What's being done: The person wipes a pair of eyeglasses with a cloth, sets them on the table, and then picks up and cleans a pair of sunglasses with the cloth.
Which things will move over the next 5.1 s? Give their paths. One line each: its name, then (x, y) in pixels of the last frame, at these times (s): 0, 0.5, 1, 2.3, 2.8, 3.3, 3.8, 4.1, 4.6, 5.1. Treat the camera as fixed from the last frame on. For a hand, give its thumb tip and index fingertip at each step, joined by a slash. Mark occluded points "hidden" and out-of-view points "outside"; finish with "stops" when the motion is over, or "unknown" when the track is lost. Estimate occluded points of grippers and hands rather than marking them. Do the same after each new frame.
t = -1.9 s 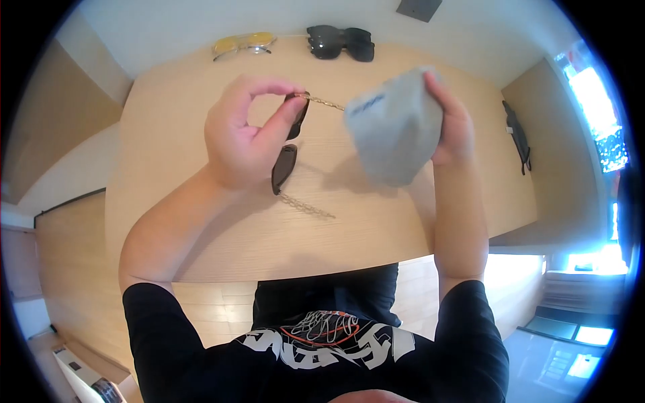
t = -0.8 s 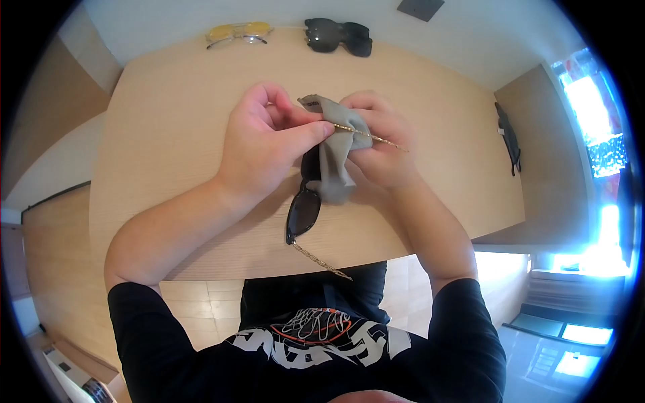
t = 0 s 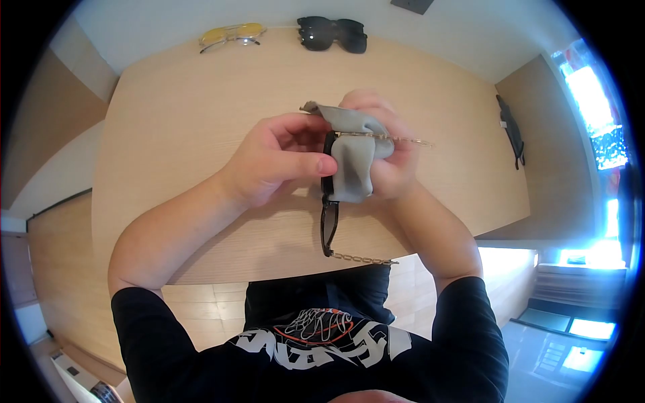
black sunglasses with gold chain arms: (328, 197) (328, 198) (316, 192) (304, 185) (311, 183) (297, 201) (298, 170) (313, 161) (308, 164) (312, 173)
grey cleaning cloth: (355, 151) (357, 154) (375, 142) (380, 145) (364, 150) (353, 160) (381, 102) (368, 115) (367, 125) (344, 148)
left hand: (324, 166)/(338, 128) (324, 154)/(338, 129) (313, 139)/(330, 124) (301, 135)/(326, 121) (313, 142)/(326, 116) (320, 143)/(325, 136) (290, 103)/(295, 98) (285, 97)/(307, 87) (293, 99)/(317, 92) (302, 99)/(324, 95)
right hand: (359, 151)/(342, 125) (351, 138)/(345, 119) (376, 127)/(377, 107) (389, 132)/(381, 106) (375, 137)/(368, 122) (364, 146)/(359, 125) (399, 83)/(393, 63) (391, 84)/(375, 74) (394, 73)/(372, 79) (324, 131)/(333, 110)

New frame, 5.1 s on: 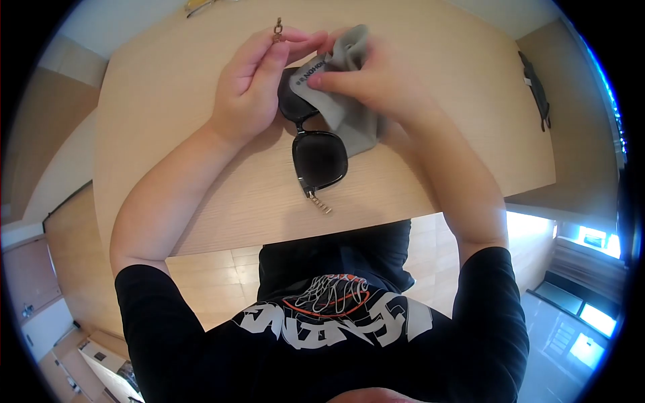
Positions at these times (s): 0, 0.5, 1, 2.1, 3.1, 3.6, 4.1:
black sunglasses with gold chain arms: (304, 128) (302, 138) (326, 146) (316, 152) (324, 146) (310, 151) (298, 140)
grey cleaning cloth: (343, 97) (325, 105) (328, 106) (329, 112) (332, 112) (385, 95) (344, 93)
left hand: (280, 44)/(309, 37) (283, 50)/(304, 40) (301, 60)/(319, 51) (295, 59)/(317, 53) (293, 60)/(319, 57) (289, 68)/(317, 64) (281, 57)/(307, 51)
right hand: (316, 79)/(326, 55) (294, 104)/(315, 67) (302, 96)/(316, 58) (314, 120)/(309, 80) (314, 108)/(315, 84) (359, 74)/(357, 57) (336, 42)/(299, 56)

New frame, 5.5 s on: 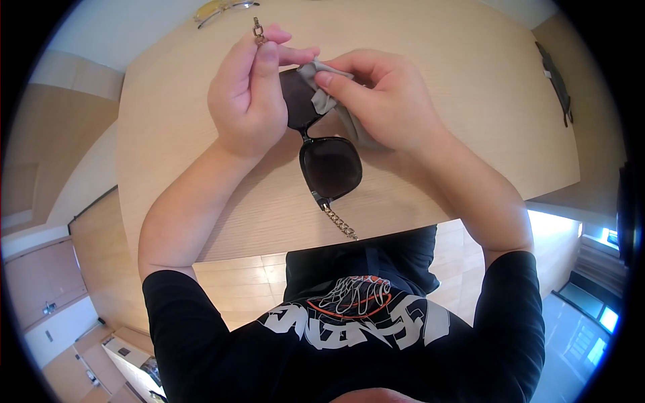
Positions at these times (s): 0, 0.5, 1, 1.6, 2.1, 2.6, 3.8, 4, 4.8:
black sunglasses with gold chain arms: (309, 135) (290, 113) (284, 117) (289, 128) (290, 137) (289, 136) (266, 94) (270, 105) (278, 127)
grey cleaning cloth: (333, 97) (320, 95) (300, 111) (304, 123) (333, 95) (332, 96) (351, 140) (349, 109) (345, 145)
left hand: (270, 47)/(287, 37) (234, 31)/(256, 26) (226, 33)/(250, 24) (229, 33)/(252, 25) (228, 41)/(254, 29) (229, 39)/(253, 26) (202, 35)/(218, 24) (216, 39)/(232, 28) (254, 45)/(266, 29)
right hand: (324, 80)/(320, 82) (330, 98)/(311, 86) (317, 121)/(292, 110) (322, 122)/(289, 112) (334, 90)/(315, 39) (331, 94)/(333, 79) (371, 114)/(348, 112) (378, 49)/(348, 56) (315, 128)/(320, 100)

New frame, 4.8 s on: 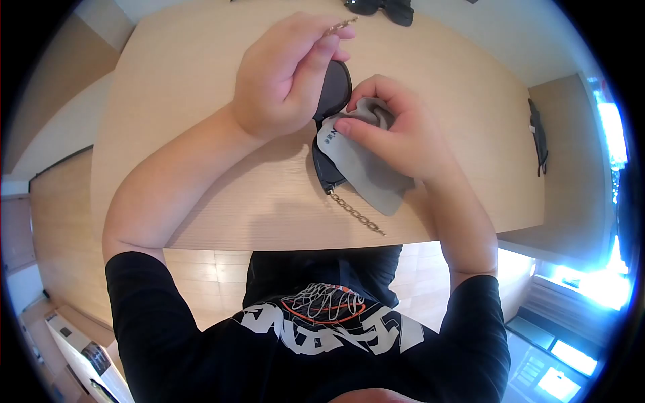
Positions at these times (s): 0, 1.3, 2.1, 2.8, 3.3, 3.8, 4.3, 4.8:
black sunglasses with gold chain arms: (321, 123) (312, 116) (311, 119) (311, 120) (311, 120) (299, 133) (286, 122) (241, 79)
grey cleaning cloth: (365, 156) (352, 180) (350, 180) (351, 181) (364, 174) (351, 148) (327, 134) (319, 174)
left hand: (329, 38)/(345, 28) (309, 21)/(322, 22) (311, 29)/(320, 28) (294, 28)/(313, 21) (299, 25)/(314, 19) (297, 38)/(318, 25) (272, 24)/(293, 10) outside
right hand: (342, 134)/(350, 109) (322, 169)/(332, 113) (319, 164)/(339, 120) (325, 169)/(340, 133) (361, 158)/(365, 134) (338, 140)/(328, 131) (323, 142)/(317, 127) (316, 136)/(315, 137)

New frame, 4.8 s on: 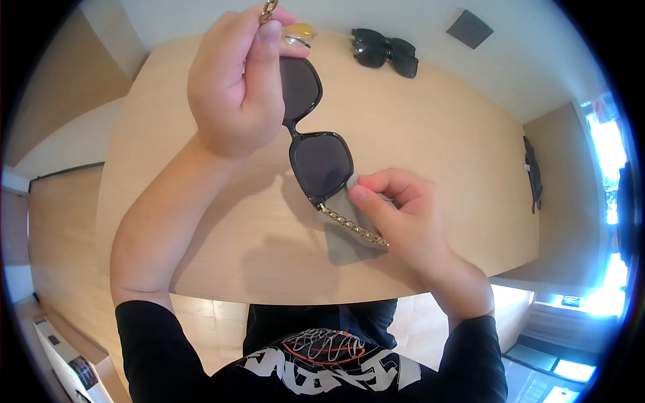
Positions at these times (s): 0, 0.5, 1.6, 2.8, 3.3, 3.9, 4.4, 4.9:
black sunglasses with gold chain arms: (298, 131) (302, 151) (325, 180) (322, 188) (320, 185) (327, 181) stops
grey cleaning cloth: (355, 227) (371, 224) (348, 222) (351, 237) (362, 234) (366, 227) (365, 225) (361, 231)
left hand: (268, 28)/(284, 18) (277, 47)/(299, 33) (329, 89)/(344, 77) (322, 103)/(338, 93) (319, 102)/(332, 95) (325, 97)/(334, 87) (326, 96)/(335, 87) (331, 98)/(339, 90)
right hand: (355, 192)/(350, 191) (372, 226)/(367, 192) (337, 208)/(364, 184) (338, 223)/(357, 196) (342, 218)/(356, 194) (351, 218)/(360, 189) (352, 204)/(356, 185) (345, 208)/(360, 189)

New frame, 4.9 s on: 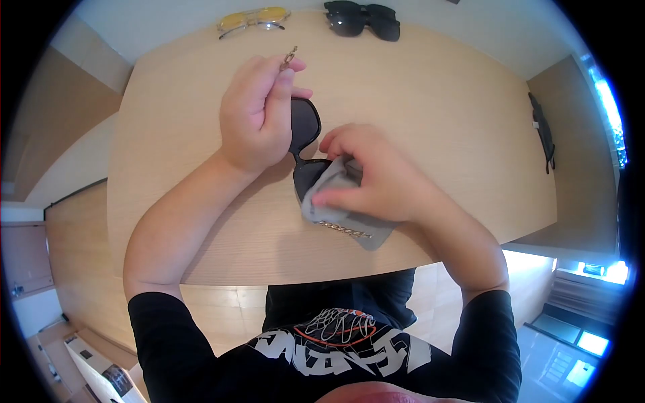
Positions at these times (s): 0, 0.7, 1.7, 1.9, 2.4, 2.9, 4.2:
black sunglasses with gold chain arms: (299, 158) (291, 132) (337, 75) (331, 79) (325, 70) (319, 61) (376, 107)
grey cleaning cloth: (345, 204) (387, 120) (375, 166) (366, 175) (402, 153) (472, 107) (405, 167)
left hand: (284, 73)/(295, 64) (260, 55)/(272, 45) (318, 79)/(349, 82) (352, 117)/(361, 103) (347, 114)/(360, 91) (330, 91)/(346, 77) (369, 180)/(365, 113)
right hand: (324, 182)/(339, 160) (399, 84)/(395, 87) (385, 132)/(382, 113) (373, 150)/(372, 131) (415, 133)/(422, 119) (512, 83)/(500, 68) (393, 115)/(387, 109)

